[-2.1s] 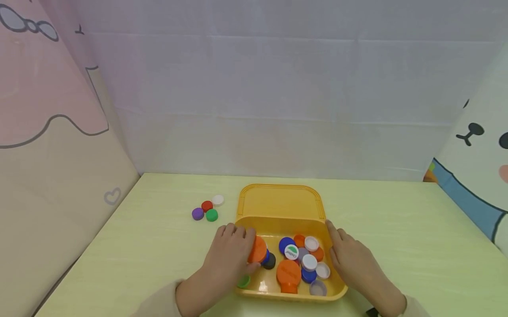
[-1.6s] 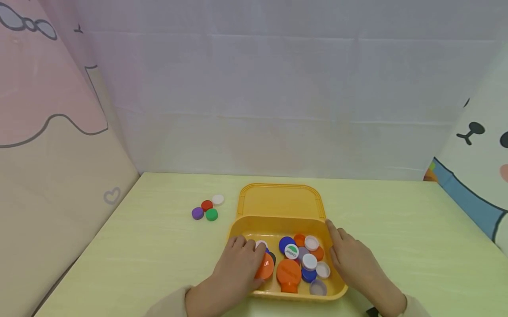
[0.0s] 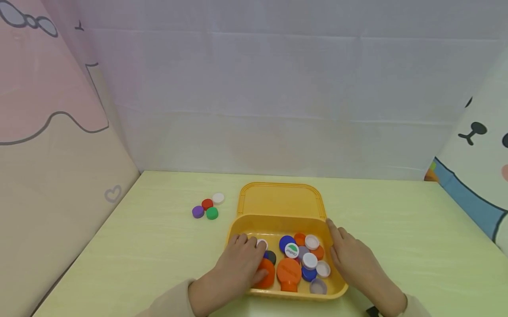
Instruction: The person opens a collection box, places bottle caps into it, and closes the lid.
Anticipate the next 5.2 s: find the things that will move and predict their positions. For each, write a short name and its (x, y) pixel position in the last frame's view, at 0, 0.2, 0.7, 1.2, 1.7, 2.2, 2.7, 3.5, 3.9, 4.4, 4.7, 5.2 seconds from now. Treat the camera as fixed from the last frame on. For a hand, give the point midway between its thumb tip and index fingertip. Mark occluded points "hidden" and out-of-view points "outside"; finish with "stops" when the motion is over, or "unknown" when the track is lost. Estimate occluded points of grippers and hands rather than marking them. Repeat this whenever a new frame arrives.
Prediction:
purple bottle cap: (198, 211) (198, 211) (198, 211) (198, 211) (198, 211) (198, 211) (198, 211) (198, 211) (197, 209) (211, 206) (228, 210) (256, 228)
left hand: (263, 265) (262, 258) (251, 239) (226, 220) (204, 213) (188, 210) (193, 212) (195, 214) (195, 213) (209, 212) (224, 217) (254, 231)

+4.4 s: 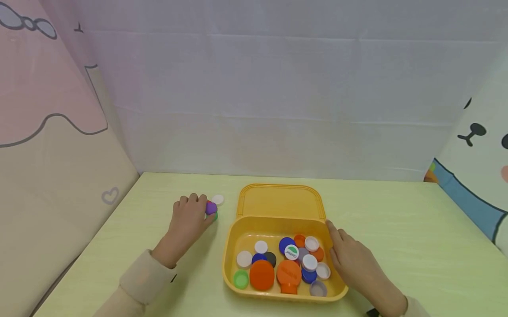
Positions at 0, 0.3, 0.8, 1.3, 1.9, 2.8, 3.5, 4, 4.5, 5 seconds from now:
purple bottle cap: (210, 208) (227, 212) (256, 230) (265, 239) (264, 242) (273, 240) stops
left hand: (209, 213) (224, 219) (254, 233) (263, 242) (261, 246) (255, 234) (233, 218) (211, 212) (197, 210) (198, 210)

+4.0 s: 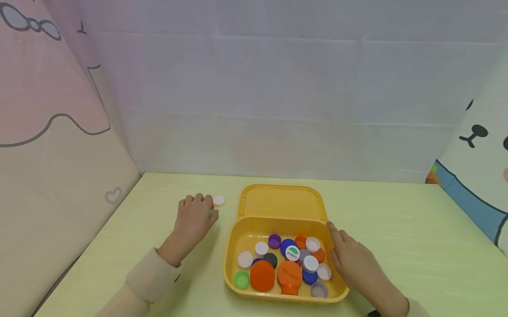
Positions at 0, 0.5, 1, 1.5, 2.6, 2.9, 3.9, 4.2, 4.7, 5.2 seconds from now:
red bottle cap: (212, 206) (212, 206) (212, 206) (208, 206) (206, 203) (212, 202) (253, 230) (256, 236) (254, 238) (255, 241)
left hand: (212, 212) (198, 210) (199, 210) (204, 207) (203, 206) (210, 207) (250, 233) (254, 239) (251, 241) (248, 244)

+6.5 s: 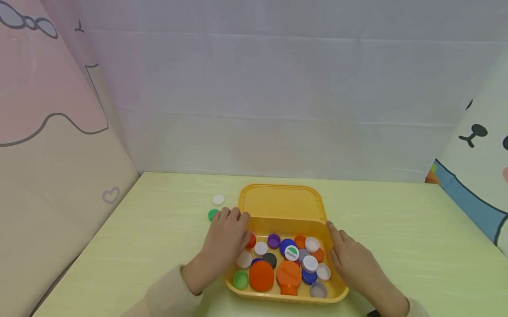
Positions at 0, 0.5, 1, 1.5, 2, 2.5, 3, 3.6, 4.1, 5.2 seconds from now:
dark green bottle cap: (213, 215) (213, 215) (213, 215) (214, 213) (214, 213) (217, 211) (231, 214) (251, 237) (251, 250) (249, 252)
left hand: (245, 228) (223, 212) (212, 212) (212, 216) (212, 216) (215, 214) (230, 218) (249, 241) (249, 252) (248, 239)

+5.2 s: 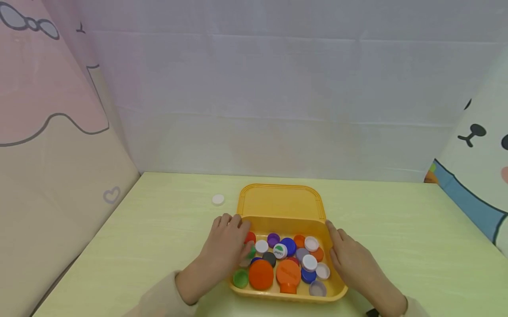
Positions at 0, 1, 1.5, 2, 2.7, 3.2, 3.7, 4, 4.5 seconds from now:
left hand: (248, 238) (222, 203) (217, 201) (214, 202) (213, 204) (217, 203) (218, 203) (219, 204) (223, 201)

